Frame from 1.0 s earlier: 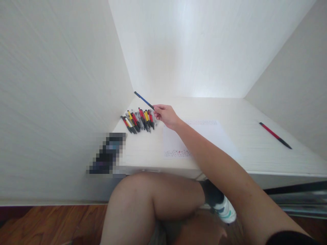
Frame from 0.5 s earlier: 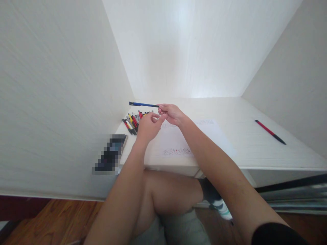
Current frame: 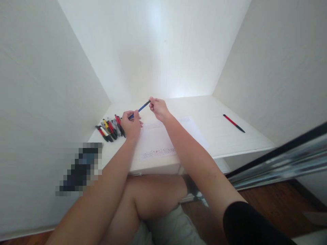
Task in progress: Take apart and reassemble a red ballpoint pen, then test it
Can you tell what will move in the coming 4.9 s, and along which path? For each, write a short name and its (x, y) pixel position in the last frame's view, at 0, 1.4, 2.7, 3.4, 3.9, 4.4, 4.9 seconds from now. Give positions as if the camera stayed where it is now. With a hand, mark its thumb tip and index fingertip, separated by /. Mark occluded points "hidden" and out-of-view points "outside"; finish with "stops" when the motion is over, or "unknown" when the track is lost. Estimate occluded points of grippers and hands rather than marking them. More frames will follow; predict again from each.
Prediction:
blue pen barrel: (139, 110) (156, 113) (157, 113) (159, 111) (162, 115) (160, 115) (156, 118)
black pen cap with clip: (131, 117) (150, 119) hidden (150, 125) (152, 126) (155, 128) (157, 129)
black pen grip and tip: (148, 103) (164, 107) (164, 102) (169, 102) (169, 106) (168, 106) (165, 106)
left hand: (137, 110)/(134, 112) (151, 120)/(151, 120) (152, 117)/(151, 124) (150, 125)/(153, 125) (152, 127)/(154, 126) (156, 128)/(157, 129) (156, 123)/(153, 127)
right hand: (148, 97)/(151, 103) (163, 99)/(162, 107) (153, 105)/(155, 111) (155, 107)/(157, 111) (158, 113)/(162, 115) (157, 115)/(160, 116) (151, 116)/(157, 118)

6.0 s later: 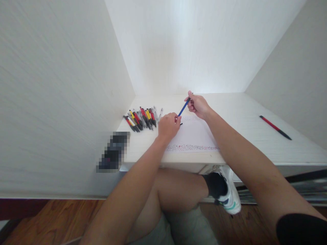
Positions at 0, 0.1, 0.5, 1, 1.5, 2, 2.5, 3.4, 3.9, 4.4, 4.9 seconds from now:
blue pen barrel: (182, 110) (182, 110) (182, 109) (184, 109) (186, 107) (186, 110) (189, 110) (184, 109) stops
left hand: (179, 117)/(177, 120) (180, 117)/(177, 120) (178, 116)/(177, 122) (179, 116)/(177, 123) (183, 116)/(180, 122) (184, 117)/(182, 123) (188, 114)/(188, 124) (183, 114)/(183, 118) (181, 112)/(184, 120) stops
right hand: (188, 90)/(186, 101) (187, 90)/(186, 101) (187, 93)/(186, 101) (187, 91)/(187, 101) (189, 87)/(189, 99) (190, 90)/(189, 97) (193, 84)/(195, 96) (189, 91)/(187, 97) (190, 92)/(189, 96) (189, 94)/(192, 96) (186, 95)/(187, 99)

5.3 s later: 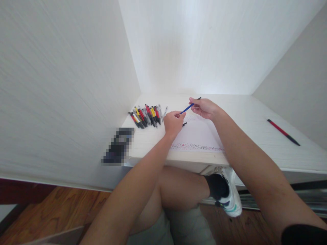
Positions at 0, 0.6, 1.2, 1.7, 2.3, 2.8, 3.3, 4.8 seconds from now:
blue pen barrel: (186, 110) (186, 108) (188, 106) (186, 106) (184, 108) (183, 107) (180, 106) (177, 116)
left hand: (185, 113)/(184, 113) (185, 112)/(184, 114) (184, 110)/(182, 118) (180, 108)/(180, 114) (176, 108)/(181, 117) (182, 111)/(179, 112) (171, 108)/(176, 114) (172, 108)/(172, 108)
right hand: (189, 99)/(191, 102) (189, 99)/(195, 100) (190, 98)/(194, 99) (190, 99)/(193, 95) (191, 100)/(192, 94) (190, 100)/(191, 95) (191, 101)/(191, 93) (194, 103)/(198, 95)

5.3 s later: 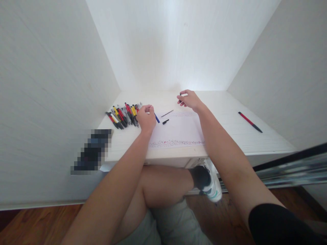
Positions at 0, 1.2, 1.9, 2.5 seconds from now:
black pen grip and tip: (181, 96) hidden (178, 111) hidden
thin ink refill: (168, 114) (165, 114) (170, 105) (166, 101)
left hand: (151, 107)/(153, 107) (160, 117)/(160, 115) (159, 117)/(160, 115) (167, 111)/(165, 114)
right hand: (178, 97)/(179, 95) (170, 112)/(166, 111) (175, 107)/(171, 110) (166, 107)/(168, 107)

